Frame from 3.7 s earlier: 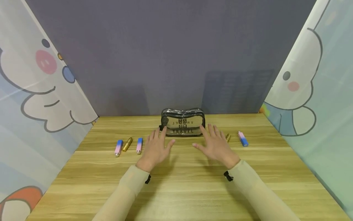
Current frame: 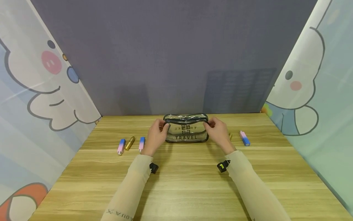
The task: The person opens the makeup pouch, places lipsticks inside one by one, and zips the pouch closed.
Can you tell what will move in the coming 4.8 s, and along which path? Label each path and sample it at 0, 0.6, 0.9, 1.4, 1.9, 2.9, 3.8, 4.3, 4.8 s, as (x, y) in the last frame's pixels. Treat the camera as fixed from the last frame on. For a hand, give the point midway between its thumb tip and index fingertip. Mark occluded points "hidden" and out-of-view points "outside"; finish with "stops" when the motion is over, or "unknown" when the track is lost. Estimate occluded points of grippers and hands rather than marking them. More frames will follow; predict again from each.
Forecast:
left hand: (166, 124) (167, 127) (167, 128) (167, 130) stops
right hand: (206, 125) (208, 127) (208, 128) (209, 129) (210, 131) (201, 128) (184, 130) (178, 131) (174, 131)

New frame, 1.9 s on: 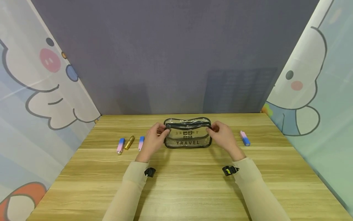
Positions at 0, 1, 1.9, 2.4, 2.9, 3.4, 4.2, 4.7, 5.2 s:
left hand: (167, 131) (167, 131) (167, 131) (168, 131) (168, 132) (167, 133) (163, 133) (163, 138) (164, 141)
right hand: (210, 130) (201, 128) (184, 130) (178, 131) (174, 131) (173, 132) (174, 134) stops

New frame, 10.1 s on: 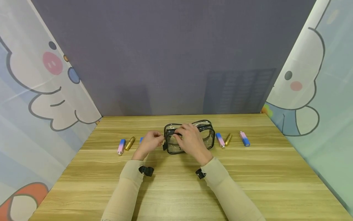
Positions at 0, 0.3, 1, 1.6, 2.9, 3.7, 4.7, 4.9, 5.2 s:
left hand: (162, 140) (162, 139) (162, 138) (162, 137) (162, 135) (162, 134) stops

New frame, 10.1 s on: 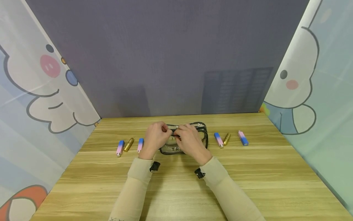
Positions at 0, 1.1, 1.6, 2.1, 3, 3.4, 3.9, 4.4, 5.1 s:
left hand: (167, 132) (168, 133) (168, 132) (171, 133) (174, 136) (173, 138) stops
right hand: (173, 138) (182, 138) (183, 137) (182, 138) (182, 138) (182, 138) (182, 137) (179, 133) (176, 135)

